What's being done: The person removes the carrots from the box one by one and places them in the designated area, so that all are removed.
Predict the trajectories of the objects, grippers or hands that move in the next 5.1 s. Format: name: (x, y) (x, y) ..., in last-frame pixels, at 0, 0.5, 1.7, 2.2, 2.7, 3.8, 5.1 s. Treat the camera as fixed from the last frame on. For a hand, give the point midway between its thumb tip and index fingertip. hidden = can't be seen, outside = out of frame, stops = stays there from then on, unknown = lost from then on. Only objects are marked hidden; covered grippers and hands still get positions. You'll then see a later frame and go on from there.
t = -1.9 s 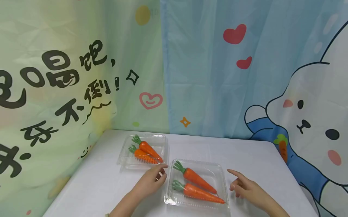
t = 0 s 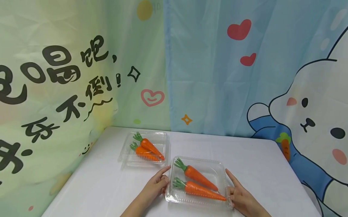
clear plastic clamshell box: (198, 182) (197, 181) (194, 180) (194, 180) (195, 180) (195, 177) (196, 170)
left hand: (175, 171) (174, 170) (173, 168) (172, 168) (172, 167) (170, 165) (175, 173)
right hand: (230, 178) (229, 179) (225, 178) (224, 178) (224, 177) (225, 178) (224, 150)

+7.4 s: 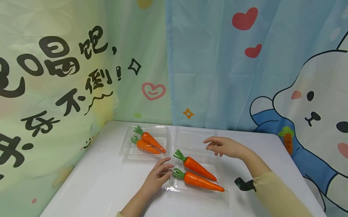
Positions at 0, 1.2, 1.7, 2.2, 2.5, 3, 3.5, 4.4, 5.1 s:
orange toy carrot: (197, 167) (197, 167) (197, 167) (197, 163) (200, 153) (222, 151) (234, 161) (236, 164) (235, 164)
right hand: (209, 145) (195, 159) (194, 161) (195, 157) (199, 147) (221, 142) (234, 151) (237, 155) (237, 153)

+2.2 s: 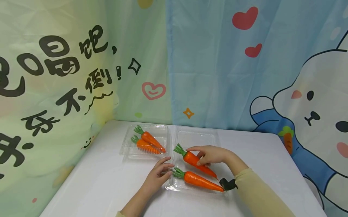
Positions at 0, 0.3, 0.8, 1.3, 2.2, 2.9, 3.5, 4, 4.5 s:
orange toy carrot: (197, 163) (200, 153) (222, 151) (234, 160) stops
right hand: (195, 156) (199, 147) (221, 142) (234, 151) (237, 154) (237, 153) (226, 143) (206, 153) (198, 164)

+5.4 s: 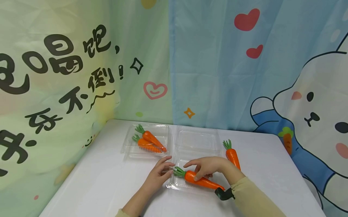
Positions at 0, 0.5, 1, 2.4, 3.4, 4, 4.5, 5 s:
orange toy carrot: (200, 180) (201, 180) (202, 167) (247, 160) (246, 164) (248, 163) stops
left hand: (178, 166) (178, 167) (178, 166) (178, 166) (178, 166) (172, 161) (147, 133) (134, 125)
right hand: (192, 172) (193, 173) (197, 159) (246, 148) (246, 153) (245, 149) (210, 138) (182, 134)

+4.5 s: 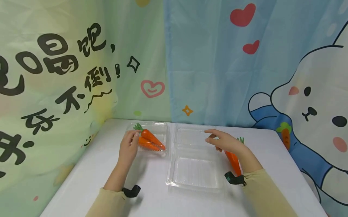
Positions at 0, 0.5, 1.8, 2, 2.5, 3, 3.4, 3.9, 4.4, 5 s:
clear plastic clamshell box with two carrots: (148, 139) (148, 139) (156, 129) (167, 131) (193, 149) (198, 162) (198, 168) stops
left hand: (146, 132) (132, 124) (143, 117) (152, 119) (175, 132) (180, 144) (180, 148) (178, 149) (173, 161) (175, 166)
right hand: (208, 136) (181, 132) (180, 125) (191, 124) (220, 137) (226, 150) (225, 154) (225, 154) (228, 159) (229, 166)

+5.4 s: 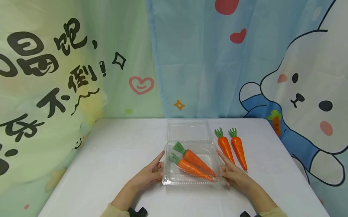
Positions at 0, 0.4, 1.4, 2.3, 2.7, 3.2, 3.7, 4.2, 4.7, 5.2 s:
clear plastic clamshell box with two carrots: (192, 163) (192, 162) (192, 163) (191, 162) (191, 162) (191, 162) (191, 160) (191, 158) (191, 155) (191, 155)
right hand: (222, 160) (222, 160) (222, 160) (219, 159) (223, 161) (223, 160) (224, 153) (221, 144) (216, 131) (212, 129)

